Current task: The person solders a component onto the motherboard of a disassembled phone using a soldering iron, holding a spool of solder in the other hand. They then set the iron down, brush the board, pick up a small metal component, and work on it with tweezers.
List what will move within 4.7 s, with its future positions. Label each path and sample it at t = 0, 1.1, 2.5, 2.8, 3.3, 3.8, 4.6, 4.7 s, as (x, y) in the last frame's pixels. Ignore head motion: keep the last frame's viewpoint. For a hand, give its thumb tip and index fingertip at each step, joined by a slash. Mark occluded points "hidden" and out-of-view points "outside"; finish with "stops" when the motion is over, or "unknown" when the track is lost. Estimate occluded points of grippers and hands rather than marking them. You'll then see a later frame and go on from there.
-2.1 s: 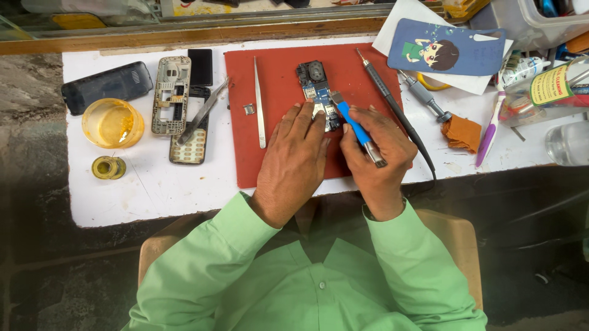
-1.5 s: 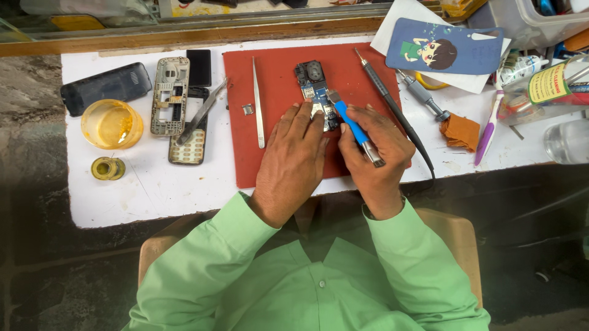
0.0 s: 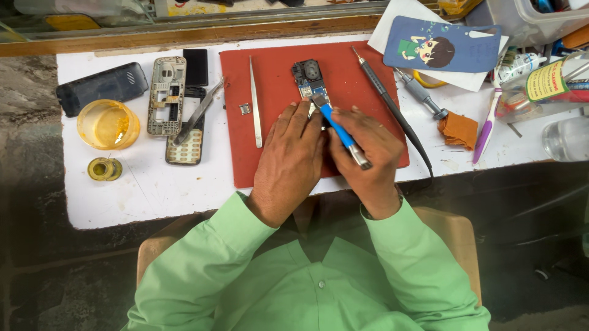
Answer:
blue-handled brush: (340, 131) (386, 124) (337, 140) (351, 147) (548, 146) (559, 152) (551, 127) (549, 128)
blue phone motherboard: (312, 90) (315, 97) (323, 96) (322, 97) (312, 101) stops
left hand: (323, 136)/(316, 111) (318, 80)/(302, 59) (327, 70)/(325, 51) (326, 69)/(324, 51) (311, 73)/(306, 62) (311, 82)/(309, 67) (310, 81)/(308, 67) (309, 76)/(308, 65)
right hand: (338, 126)/(343, 109) (382, 120)/(379, 103) (339, 135)/(332, 100) (350, 132)/(346, 109) outside/(574, 133) (568, 170)/(582, 162) (541, 133)/(547, 115) (530, 133)/(534, 117)

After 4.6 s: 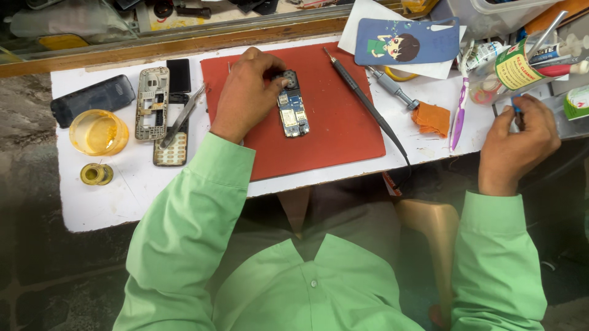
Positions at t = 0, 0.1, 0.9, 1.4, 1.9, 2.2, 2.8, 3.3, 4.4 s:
blue-handled brush: (518, 110) (516, 111) (501, 118) stops
straight silver tweezers: (224, 75) (224, 75) (224, 75) (224, 75) (224, 75) (228, 88) (185, 106) (162, 111) (163, 118)
small metal SIM holder component: hidden hidden hidden (225, 111) (225, 111) (225, 111) (225, 111) (225, 111) (263, 121)
left hand: (286, 81)/(283, 69) (284, 77)/(282, 67) (236, 125)/(235, 123) (254, 241)/(255, 232) (235, 152)/(219, 137) (246, 129)/(229, 135) (202, 149)/(194, 149) (165, 143)/(157, 144) (259, 122)/(253, 118)
right hand: (510, 116)/(513, 99) (500, 117)/(502, 102) (412, 173)/(415, 169) (334, 235)/(351, 241) (326, 253)/(338, 257) (322, 208)/(345, 218) (315, 208)/(342, 218) (309, 212)/(337, 223) (317, 188)/(329, 187)

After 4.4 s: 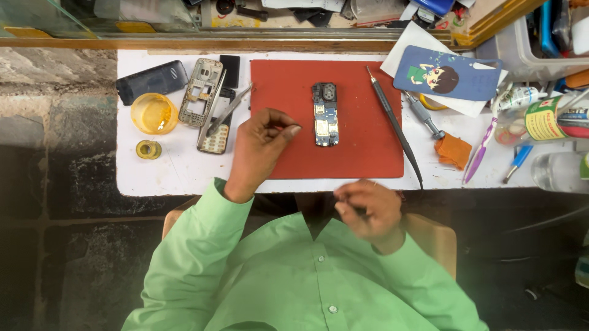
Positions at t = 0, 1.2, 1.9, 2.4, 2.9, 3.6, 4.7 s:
blue phone motherboard: (325, 114) (325, 86) stops
small metal SIM holder component: (299, 127) (358, 136) (339, 138) (337, 139) (337, 140) stops
left hand: (296, 128)/(290, 124) (323, 117)/(318, 101) (330, 145)/(335, 135) (329, 143)/(333, 139) (329, 143)/(334, 142) (329, 142)/(332, 140) (333, 149)/(329, 144)
right hand: (337, 198)/(348, 200) (362, 141)/(359, 131) (340, 147)/(345, 134) (339, 147)/(343, 136) (339, 149)/(342, 138) (339, 150)/(344, 137) (340, 149)/(341, 145)

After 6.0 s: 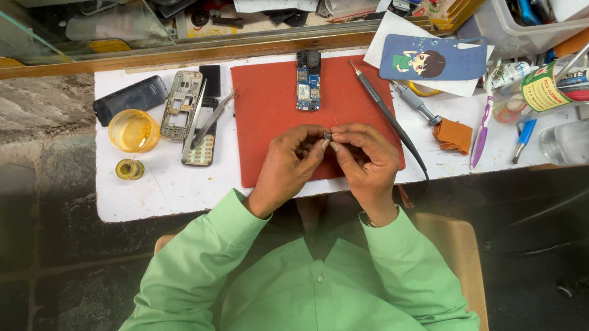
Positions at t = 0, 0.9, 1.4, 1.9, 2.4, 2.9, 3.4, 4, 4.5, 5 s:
right hand: (335, 142)/(335, 135) (341, 138)/(342, 129) (343, 137)/(339, 129) (338, 139)/(337, 129) (340, 140)/(339, 130) (343, 140)/(340, 129) (347, 136)/(346, 113) (339, 136)/(345, 113) (338, 135)/(349, 115) (338, 135)/(351, 115)

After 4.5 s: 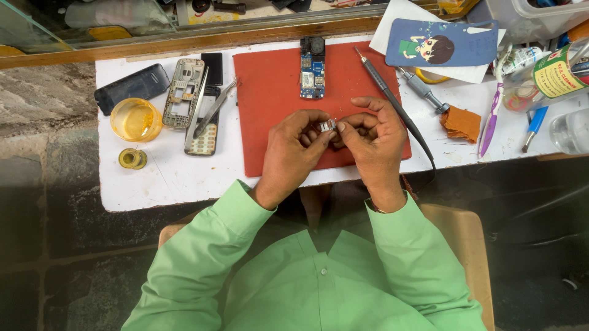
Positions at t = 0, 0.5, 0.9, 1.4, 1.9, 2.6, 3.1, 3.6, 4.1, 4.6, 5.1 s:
small metal SIM holder component: (328, 126) (329, 127) (327, 127) (330, 129) (332, 132) (326, 129) (325, 131) (333, 132) (338, 135) stops
left hand: (332, 134)/(326, 118) (331, 134)/(325, 121) (332, 133)/(325, 121) (332, 134)/(328, 123) (335, 138)/(332, 127) (332, 136)/(324, 124) (330, 135)/(324, 127) (336, 137)/(329, 127) (337, 143)/(335, 131) stops
right hand: (342, 123)/(354, 103) (343, 124)/(356, 102) (347, 122)/(357, 102) (345, 124)/(357, 103) (343, 126)/(358, 99) (350, 130)/(342, 120) (343, 134)/(336, 122) (348, 131)/(358, 110) (349, 130)/(368, 100) stops

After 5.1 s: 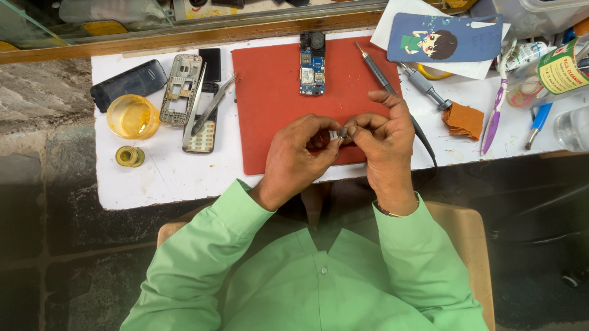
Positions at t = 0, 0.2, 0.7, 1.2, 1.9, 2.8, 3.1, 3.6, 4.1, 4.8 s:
small metal SIM holder component: (337, 133) (336, 132) (334, 130) (337, 133) (314, 126) (313, 128) (313, 128) (313, 128) (313, 128) hidden
left hand: (338, 142)/(335, 128) (337, 141)/(333, 127) (336, 137)/(332, 125) (337, 140)/(333, 128) (316, 132)/(312, 121) (154, 128)/(77, 113) (167, 122)/(78, 104) (163, 119)/(98, 107) stops
right hand: (353, 127)/(370, 95) (354, 125)/(370, 94) (355, 126)/(373, 94) (350, 128)/(368, 95) (351, 127)/(370, 100) (354, 133)/(362, 125) (312, 148)/(313, 144) (178, 137)/(182, 135) (188, 131)/(201, 134) (188, 130)/(201, 129)

